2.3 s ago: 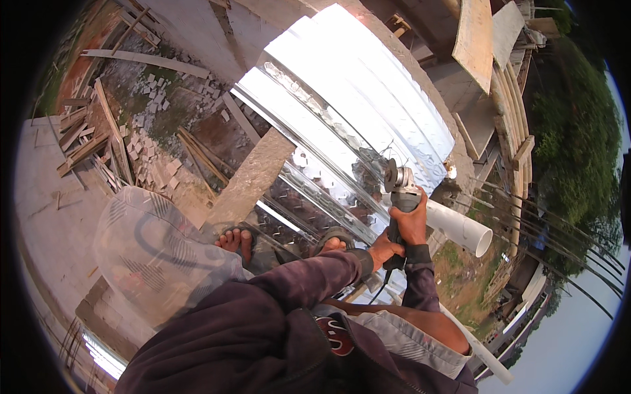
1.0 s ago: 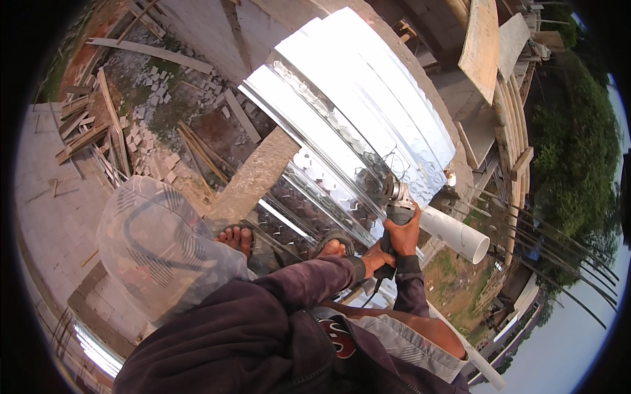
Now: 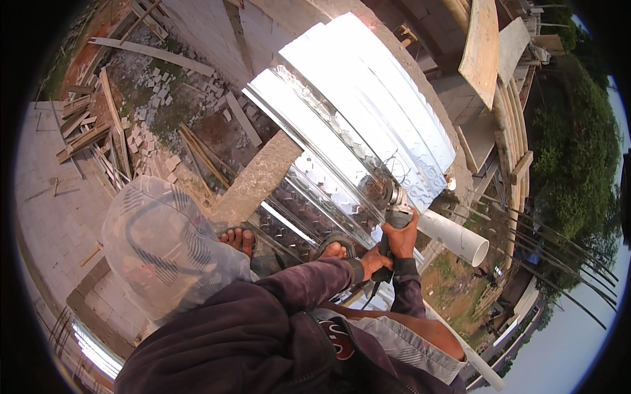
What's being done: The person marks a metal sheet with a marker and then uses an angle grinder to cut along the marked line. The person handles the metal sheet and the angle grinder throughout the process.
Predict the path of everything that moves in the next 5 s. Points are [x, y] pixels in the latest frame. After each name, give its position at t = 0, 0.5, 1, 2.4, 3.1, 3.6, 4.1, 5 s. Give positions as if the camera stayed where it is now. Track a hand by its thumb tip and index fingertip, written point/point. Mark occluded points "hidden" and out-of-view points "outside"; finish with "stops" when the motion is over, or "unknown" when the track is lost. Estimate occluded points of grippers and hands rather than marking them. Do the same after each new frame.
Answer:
angle grinder: [396, 218] [396, 218] [396, 218] [395, 219] [401, 217] [396, 212] [396, 210] [409, 258]
left hand: [392, 266]/[395, 246] [392, 266]/[395, 246] [392, 266]/[396, 249] [393, 266]/[395, 251] [389, 266]/[390, 248] [390, 262]/[393, 245] [390, 260]/[394, 242] [309, 28]/[289, 21]
right hand: [386, 223]/[409, 206] [385, 224]/[409, 207] [385, 225]/[408, 208] [384, 224]/[406, 208] [391, 222]/[417, 207] [385, 220]/[412, 202] [385, 218]/[413, 201] [401, 256]/[418, 245]

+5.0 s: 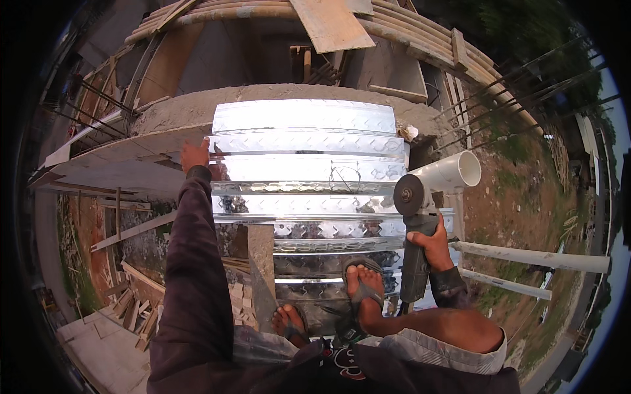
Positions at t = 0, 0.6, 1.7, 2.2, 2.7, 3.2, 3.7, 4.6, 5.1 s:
angle grinder: [418, 227] [423, 220] [414, 205] [429, 147] [387, 172] [388, 179] stops
marked corrugated metal sheet: [306, 161] [281, 171] [299, 178] [302, 178] [298, 186] [300, 190] [308, 189] stops
left hand: [203, 142]/[189, 150] [178, 161]/[181, 158] [250, 247]/[247, 237] [261, 259]/[262, 263] [249, 301]/[247, 305] [288, 189]/[267, 167] [292, 187]/[274, 165] stops
right hand: [407, 234]/[419, 209] [419, 228]/[431, 204] [408, 209]/[418, 187] [418, 146]/[426, 133] [381, 178]/[395, 159] [381, 186]/[391, 162] [377, 192]/[386, 169] stops

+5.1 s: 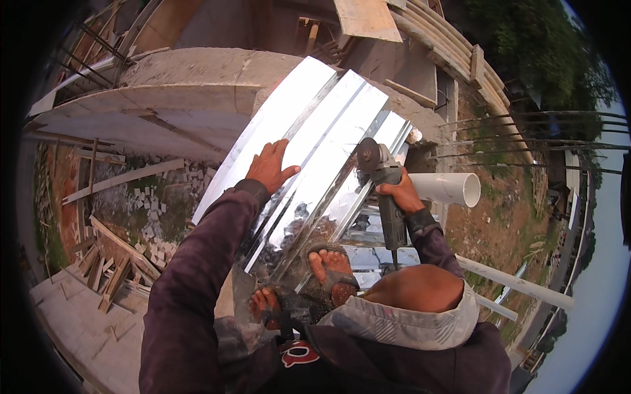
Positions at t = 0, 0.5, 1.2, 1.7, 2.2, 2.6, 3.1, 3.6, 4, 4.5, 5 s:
angle grinder: [386, 179] [386, 178] [386, 174] [387, 170] [385, 167] [385, 172] [386, 175] [402, 177] [390, 183] [396, 180] [401, 178]
left hand: [298, 168]/[284, 142] [297, 168]/[284, 141] [300, 170]/[284, 144] [303, 169]/[284, 148] [303, 169]/[283, 149] [298, 169]/[283, 149] [300, 168]/[282, 149] [297, 169]/[280, 147] [295, 169]/[278, 144] [294, 169]/[279, 142] [251, 157]/[234, 145]
right hand: [378, 188]/[389, 167] [378, 187]/[389, 167] [379, 181]/[388, 164] [381, 175]/[390, 157] [379, 173]/[388, 157] [378, 177]/[387, 159] [379, 182]/[386, 165] [393, 183]/[404, 161] [383, 188]/[397, 165] [390, 189]/[401, 159] [393, 188]/[404, 159]

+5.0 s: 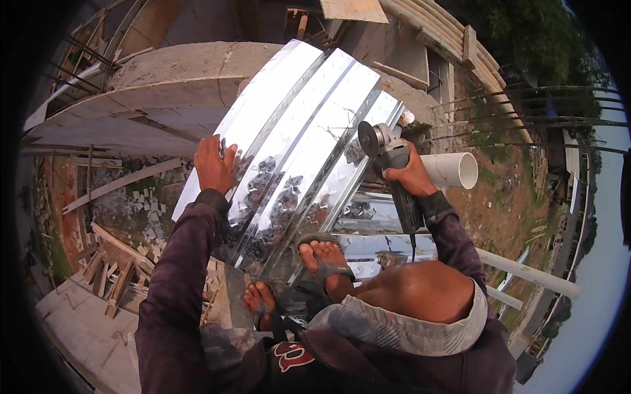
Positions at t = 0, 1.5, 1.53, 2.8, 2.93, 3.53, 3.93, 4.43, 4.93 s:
angle grinder: [393, 163] [417, 132] [419, 135] [370, 152] [368, 151] [367, 149] stops
marked corrugated metal sheet: [292, 160] [279, 162] [279, 159] [268, 153] stops
left hand: [237, 149]/[219, 139] [203, 124]/[194, 144] [199, 118]/[189, 138] [201, 113]/[189, 127] stops
right hand: [385, 173]/[396, 143] [409, 144]/[415, 114] [411, 147]/[417, 116] [363, 164]/[367, 135] [363, 163]/[367, 135] [361, 160]/[364, 133] stops

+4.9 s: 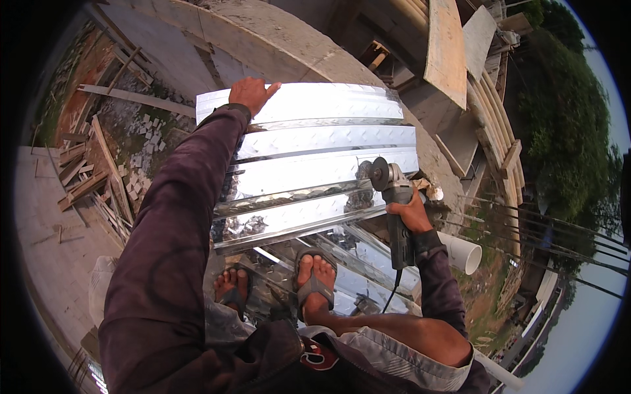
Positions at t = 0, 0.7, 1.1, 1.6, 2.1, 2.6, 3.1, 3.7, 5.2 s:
angle grinder: [397, 200] [401, 201] [399, 201] [399, 198] [398, 219] [393, 219] [392, 216] [392, 216] [393, 211]
right hand: [388, 208]/[400, 188] [392, 210]/[405, 188] [390, 209]/[403, 189] [390, 207]/[402, 186] [390, 226]/[403, 205] [384, 228]/[398, 206] [383, 227]/[398, 205] [383, 226]/[397, 205] [385, 221]/[397, 200]

